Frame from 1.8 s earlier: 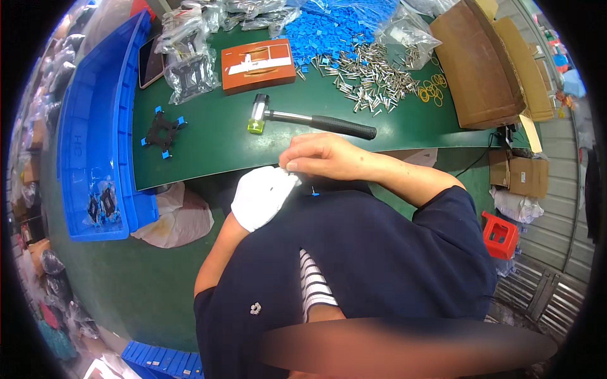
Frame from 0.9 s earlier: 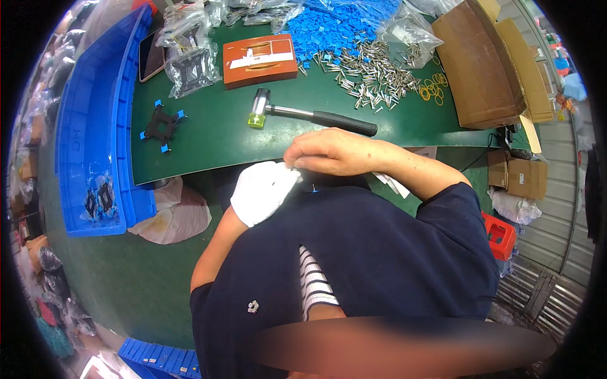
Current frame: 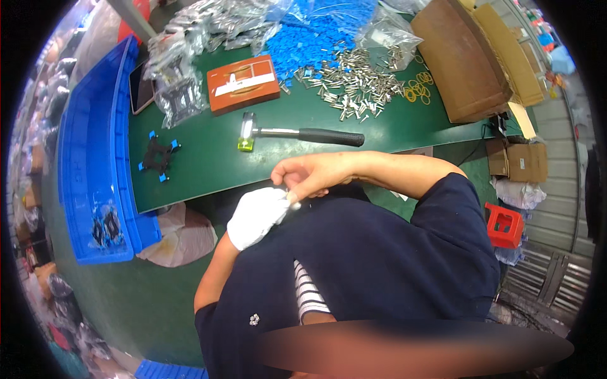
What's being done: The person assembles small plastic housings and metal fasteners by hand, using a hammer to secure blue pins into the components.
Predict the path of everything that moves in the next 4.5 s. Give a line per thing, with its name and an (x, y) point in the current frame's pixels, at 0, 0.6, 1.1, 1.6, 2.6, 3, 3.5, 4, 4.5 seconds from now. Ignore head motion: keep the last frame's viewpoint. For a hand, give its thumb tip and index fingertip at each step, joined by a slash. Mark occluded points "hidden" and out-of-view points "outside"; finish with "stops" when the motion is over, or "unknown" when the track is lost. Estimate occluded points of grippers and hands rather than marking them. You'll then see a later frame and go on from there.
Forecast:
mallet with black grip and yellow-green tip: (294, 134) (294, 134) (294, 134) (295, 133) (299, 8) (291, 32) (316, 50) (294, 51) (269, 44)
black X-shaped bracket with four blue clips: (299, 200) (271, 177) (266, 167) (233, 78) (243, 73) (235, 71) (223, 74) (236, 72) (237, 72)
left hand: (287, 202)/(288, 211) (263, 174)/(269, 160) (256, 168)/(270, 165) (224, 79)/(232, 72) (241, 76)/(247, 74) (236, 71)/(232, 61) (222, 75)/(213, 72) (230, 72)/(226, 69) (232, 73)/(227, 67)
right hand: (292, 203)/(277, 193) (336, 97)/(335, 83) (337, 91)/(336, 84) (305, 145)/(303, 132) (318, 45)/(312, 16) (316, 59)/(308, 33) (331, 76)/(325, 53) (316, 76)/(308, 56) (291, 62)/(285, 44)

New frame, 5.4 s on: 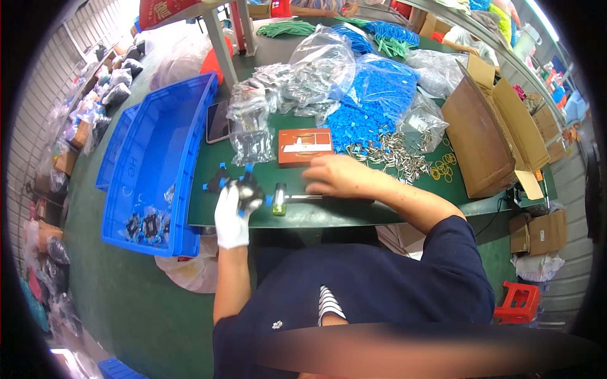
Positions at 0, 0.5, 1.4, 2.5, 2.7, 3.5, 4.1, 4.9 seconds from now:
black X-shaped bracket with four blue clips: (247, 190) (219, 247) (218, 243) (215, 176) (225, 179) (227, 180) (225, 173) (223, 179)
black X-shaped bracket: (252, 145) (252, 145) (252, 145) (252, 145) (252, 145) (252, 145) (252, 145) (264, 158)
small clear plastic bag: hidden (318, 82) (324, 85) (223, 184) (226, 176) stops
small clear plastic bag: (252, 143) (252, 143) (252, 143) (252, 143) (252, 143) (252, 143) (254, 140) (276, 100)
left hand: (229, 187)/(236, 179) (205, 249)/(209, 245) (207, 246)/(212, 241) (200, 170)/(202, 165) (214, 169)/(212, 167) (221, 172)/(208, 168) (228, 183)/(218, 173) (260, 160)/(256, 148)
right hand: (311, 191)/(310, 179) (324, 74)/(326, 70) (328, 74)/(330, 70) (255, 178)/(236, 177) (273, 177)/(253, 174) (290, 156)/(280, 153) (268, 126)/(269, 122) (305, 81)/(301, 83)

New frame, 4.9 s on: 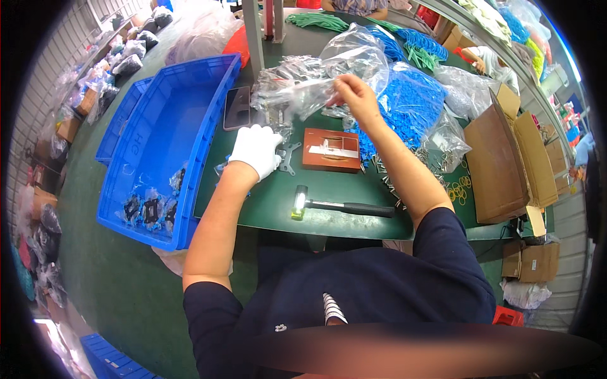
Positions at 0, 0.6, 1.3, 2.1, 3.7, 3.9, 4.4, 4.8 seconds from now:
black X-shaped bracket: (283, 156) (279, 154) (342, 215) (352, 228) (355, 250) (355, 254) (354, 255) (348, 256)
small clear plastic bag: (305, 98) (337, 84) hidden hidden hidden hidden hidden hidden
left hand: (278, 158)/(275, 144) (274, 152)/(277, 135) (326, 198)/(334, 188) (340, 217)/(348, 211) (353, 246)/(355, 246) (352, 249)/(353, 253) (350, 249)/(350, 252) (344, 255)/(343, 254)
right hand: (338, 82)/(332, 83) (349, 77)/(349, 76) (421, 159)/(421, 152) (392, 234)/(394, 224) (363, 233)/(361, 227) (360, 238)/(359, 233) (353, 238)/(353, 234) (352, 240)/(350, 236)

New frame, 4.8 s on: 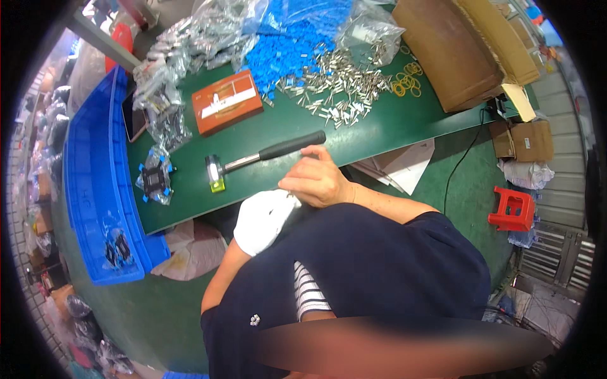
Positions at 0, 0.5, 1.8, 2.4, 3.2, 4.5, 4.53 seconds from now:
black X-shaped bracket: (292, 207) (292, 184) (298, 202) (305, 209) (311, 214) (265, 184) (268, 184)
small blue plastic clip: hidden hidden (299, 186) (306, 189) (313, 198) (261, 215) (262, 215)
silver screw: (289, 192) (290, 169) hidden hidden hidden hidden hidden
left hand: (289, 205)/(289, 203) (290, 177)/(289, 179) (299, 199)/(292, 201) (308, 200)/(296, 206) (313, 209)/(300, 212) (262, 185)/(270, 164) (264, 185)/(273, 165)
right hand: (290, 186)/(284, 184) (319, 56)/(318, 55) (305, 188)/(304, 188) (314, 193)/(317, 186) (322, 201)/(325, 194) (335, 121)/(328, 115) (334, 121)/(327, 115)

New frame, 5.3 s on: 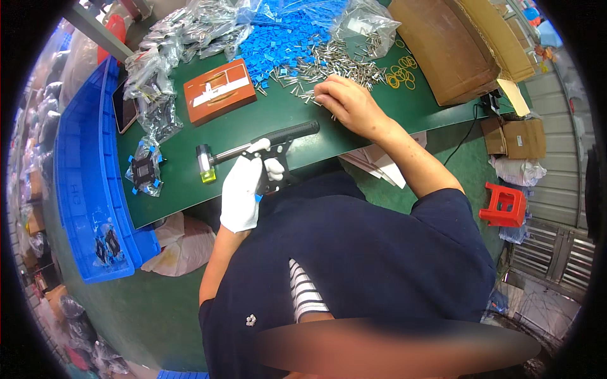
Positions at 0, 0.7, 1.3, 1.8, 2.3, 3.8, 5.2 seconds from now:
black X-shaped bracket: (273, 166) (292, 171) (275, 170) (279, 181) (285, 202) (283, 201) (290, 204)
silver screw: hidden hidden hidden (268, 160) (277, 185) (280, 182) hidden
left hand: (255, 160)/(265, 143) (280, 156)/(290, 157) (263, 152)/(271, 160) (271, 168)/(284, 172) (277, 193)/(289, 196) (283, 193)/(289, 199) (291, 199)/(281, 208)
right hand: (320, 101)/(318, 94) (276, 143)/(268, 140) (281, 153)/(266, 149) (276, 156)/(262, 148) (284, 174)/(273, 174) (284, 76)/(290, 70) (295, 190)/(303, 182)

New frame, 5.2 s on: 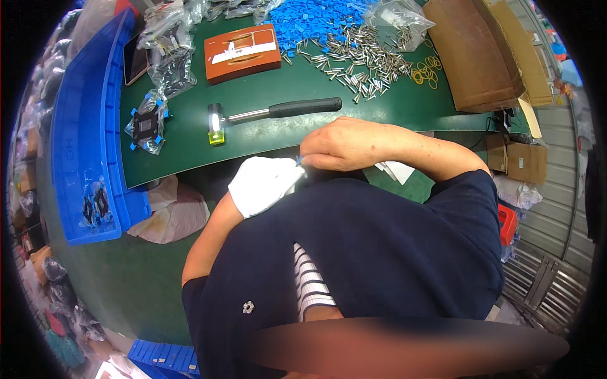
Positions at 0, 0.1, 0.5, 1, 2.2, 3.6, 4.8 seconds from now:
black X-shaped bracket: (297, 180) (297, 180) (301, 182) (262, 177) (296, 150) (291, 158) (286, 169)
small blue plastic clip: (300, 159) (300, 160) (302, 165) hidden (269, 170) hidden hidden
silver screw: hidden hidden hidden hidden (343, 98) (282, 137) (280, 148)
left hand: (299, 175)/(287, 182) (300, 176)/(288, 183) (298, 183)/(292, 183) (257, 156)/(275, 169) (281, 138)/(293, 127) (280, 144)/(281, 144) (280, 169)/(283, 166)
right hand: (308, 164)/(315, 159) (308, 165)/(315, 160) (307, 166)/(319, 161) (320, 134)/(319, 129) (350, 112)/(347, 107) (287, 137)/(286, 128) (289, 146)/(283, 137)

